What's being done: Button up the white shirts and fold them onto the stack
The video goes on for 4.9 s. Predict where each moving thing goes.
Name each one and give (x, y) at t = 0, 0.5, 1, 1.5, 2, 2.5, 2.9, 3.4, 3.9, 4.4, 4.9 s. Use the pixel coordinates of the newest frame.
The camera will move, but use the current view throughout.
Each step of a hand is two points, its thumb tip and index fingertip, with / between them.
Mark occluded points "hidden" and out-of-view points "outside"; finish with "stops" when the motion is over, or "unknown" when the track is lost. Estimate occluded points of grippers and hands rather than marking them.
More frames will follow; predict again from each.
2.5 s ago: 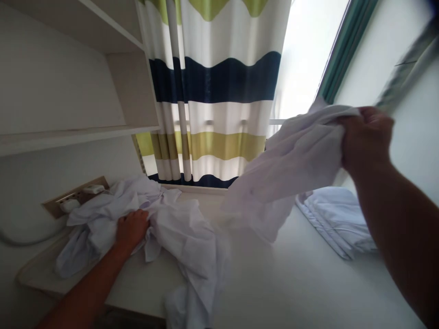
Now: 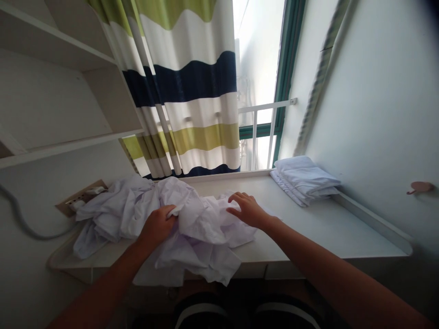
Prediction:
white button-up shirt: (202, 236) (180, 251) (189, 251) outside (212, 310) (186, 288) (178, 224) (202, 150) (198, 197) (154, 254) (113, 301)
left hand: (177, 214)/(179, 217) (182, 184)/(173, 193) (159, 167)/(159, 175) (182, 256)/(171, 259) (178, 294)/(185, 279) (134, 212)/(141, 213) (30, 101)/(40, 103) unknown
right hand: (227, 212)/(227, 205) (220, 215)/(217, 221) (244, 243)/(242, 241) (223, 237)/(199, 248) (198, 300)/(173, 293) (168, 224)/(168, 205) (191, 149)/(195, 161) unknown

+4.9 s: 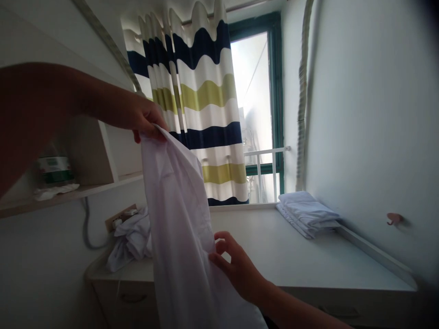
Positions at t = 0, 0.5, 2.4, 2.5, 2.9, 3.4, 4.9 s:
white button-up shirt: (187, 242) (204, 256) (241, 223) (242, 222) (238, 223) (237, 233) (230, 225)
left hand: (160, 142)/(162, 145) (147, 152)/(144, 147) (187, 160)/(185, 163) unknown
right hand: (209, 254)/(212, 244) (248, 214)/(254, 217) (270, 155)/(277, 161) (266, 148)/(270, 152) (255, 170)/(258, 172) (255, 199)/(256, 201) (236, 201)/(236, 202)

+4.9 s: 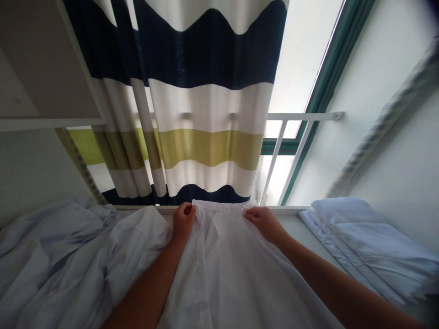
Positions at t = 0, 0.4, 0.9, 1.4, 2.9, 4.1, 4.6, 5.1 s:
white button-up shirt: (230, 272) (220, 269) (235, 266) (238, 271) (234, 288) (234, 284) (234, 282) (234, 278)
left hand: (196, 206)/(195, 209) (199, 207)/(198, 206) (224, 217)/(224, 212) (233, 224)/(234, 218) (232, 223)/(231, 228) (234, 223)/(235, 226) (228, 217)/(229, 220) (226, 214)/(225, 219)
right hand: (243, 215)/(241, 214) (238, 230)/(233, 225) (247, 220)/(245, 211) (241, 225)/(237, 222) (237, 229)/(237, 228) (241, 225)/(237, 221) (242, 229)/(240, 215) (236, 231)/(237, 234)

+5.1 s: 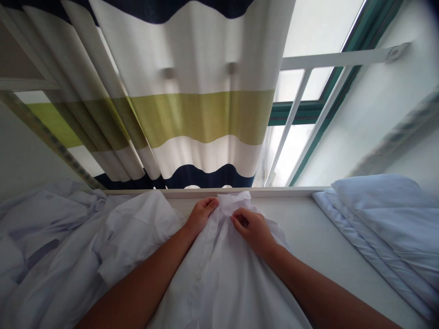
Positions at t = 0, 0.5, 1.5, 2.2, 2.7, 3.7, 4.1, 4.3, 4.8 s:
white button-up shirt: (226, 272) (233, 275) (231, 279) (233, 279) (233, 281) (231, 290) (230, 291) stops
left hand: (220, 200)/(220, 204) (237, 215)/(229, 221) (233, 209)/(232, 217) (234, 213)/(235, 220) (234, 216)/(239, 216) (232, 214)/(232, 217) (232, 216)/(230, 217) (233, 216)/(231, 216) (233, 213)/(234, 219)
right hand: (232, 218)/(234, 222) (239, 212)/(238, 214) (236, 217)/(230, 214) (235, 217)/(230, 215) (234, 217)/(231, 214) (236, 217)/(229, 214) (235, 218)/(233, 214) stops

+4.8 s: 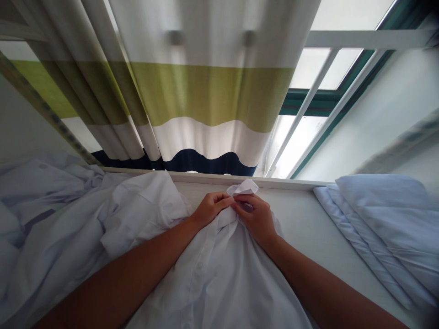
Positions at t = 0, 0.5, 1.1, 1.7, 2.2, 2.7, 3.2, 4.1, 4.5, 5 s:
white button-up shirt: (226, 272) (226, 268) (229, 271) (228, 272) (228, 272) (230, 272) (230, 273) (233, 267) (233, 267) (239, 266)
left hand: (234, 199)/(233, 204) (235, 201)/(234, 206) (235, 205)/(240, 202) (235, 211)/(237, 207) (238, 208)/(239, 205) (237, 207)/(240, 206) (237, 207)/(242, 203) (233, 205)/(237, 201) (234, 206)/(237, 204) (237, 203)/(234, 201)

